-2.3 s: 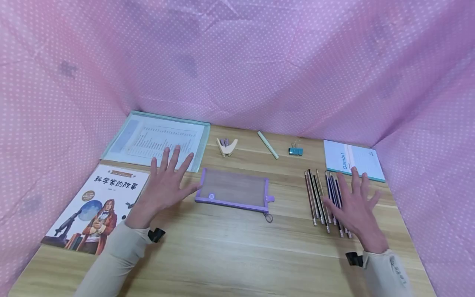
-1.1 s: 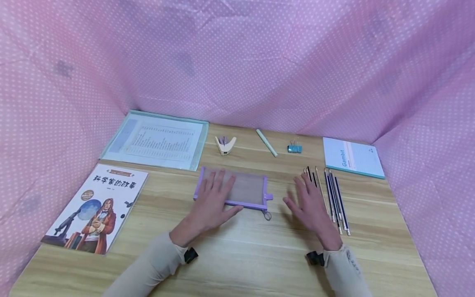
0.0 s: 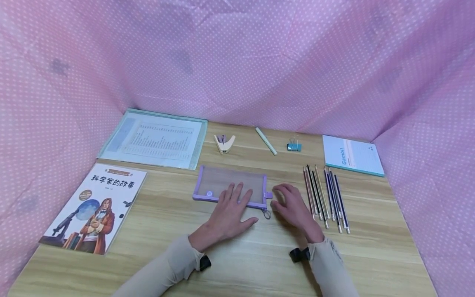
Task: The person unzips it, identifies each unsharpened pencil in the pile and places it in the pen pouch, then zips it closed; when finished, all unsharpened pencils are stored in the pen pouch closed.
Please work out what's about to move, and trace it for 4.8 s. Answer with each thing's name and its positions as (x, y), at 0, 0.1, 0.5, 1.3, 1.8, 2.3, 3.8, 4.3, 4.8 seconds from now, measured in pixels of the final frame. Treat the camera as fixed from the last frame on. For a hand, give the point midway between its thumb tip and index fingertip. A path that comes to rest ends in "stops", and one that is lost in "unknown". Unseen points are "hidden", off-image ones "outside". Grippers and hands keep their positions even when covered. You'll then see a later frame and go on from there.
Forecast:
right hand: (272, 196) (271, 197) (268, 197) (266, 197) (266, 196) (267, 194) (262, 196) stops

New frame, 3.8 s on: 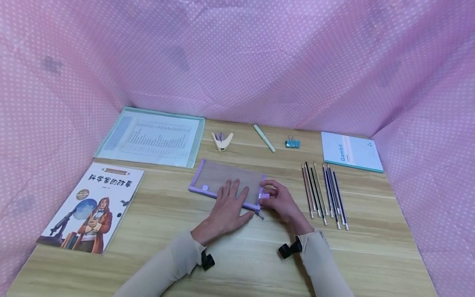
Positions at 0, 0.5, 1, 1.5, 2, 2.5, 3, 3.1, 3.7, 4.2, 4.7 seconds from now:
left hand: (249, 202) (254, 213) (253, 216) (256, 211) (252, 213) (251, 213) (251, 215) (250, 215) (249, 215) (246, 214) (243, 213)

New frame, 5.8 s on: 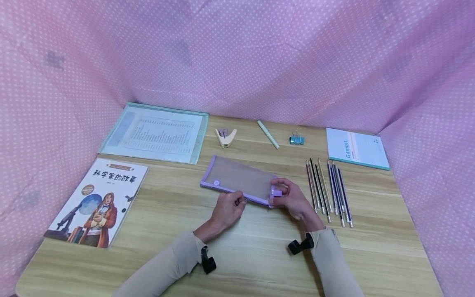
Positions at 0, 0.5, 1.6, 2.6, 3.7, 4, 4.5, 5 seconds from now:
purple mesh zipper pouch: (239, 180) (240, 180) (242, 180) (243, 180) (248, 179) stops
left hand: (242, 206) (239, 204) (232, 199) (222, 195) (213, 191) (210, 190) (205, 190) (202, 189)
right hand: (270, 195) (272, 194) (274, 194) (276, 193) (279, 193) stops

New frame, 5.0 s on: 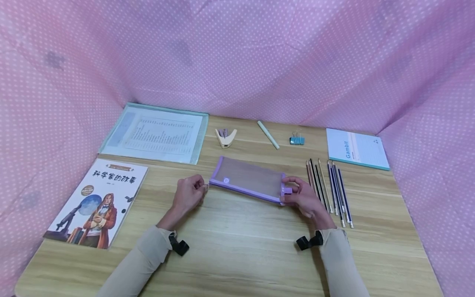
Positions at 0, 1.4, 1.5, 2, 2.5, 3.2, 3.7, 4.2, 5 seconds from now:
purple mesh zipper pouch: (249, 179) (249, 179) (250, 179) (250, 179) (250, 179) (249, 180) (247, 178) (243, 176) (232, 173)
left hand: (203, 189) (207, 186) (210, 187) (217, 190) (221, 191) (220, 191) (219, 190) (219, 191) (221, 195)

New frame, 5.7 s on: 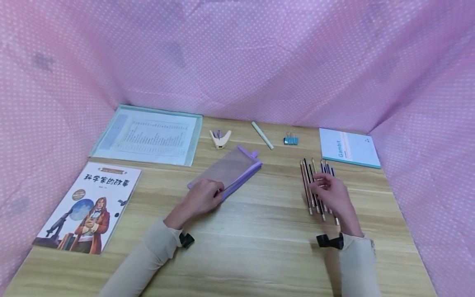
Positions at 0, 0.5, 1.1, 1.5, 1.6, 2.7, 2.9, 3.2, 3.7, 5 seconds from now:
dark blue unsharpened pencil: (339, 196) (339, 196) (339, 196) (340, 196) (341, 196) (347, 201) (348, 201) (349, 200) (351, 201) (341, 200)
right hand: (313, 182) (342, 184) (342, 189) (343, 190) (344, 191) (347, 194) (348, 194) (348, 194) (353, 195) (344, 193)

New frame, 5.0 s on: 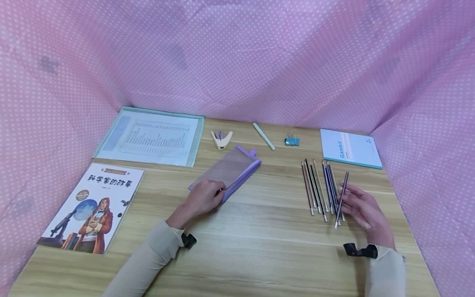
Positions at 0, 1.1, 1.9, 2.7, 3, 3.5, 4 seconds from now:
dark blue unsharpened pencil: (342, 200) (301, 196) (274, 195) (259, 193) (253, 192) (249, 191) (246, 188)
right hand: (345, 193) (303, 188) (276, 187) (262, 185) (257, 184) (253, 182) (250, 178)

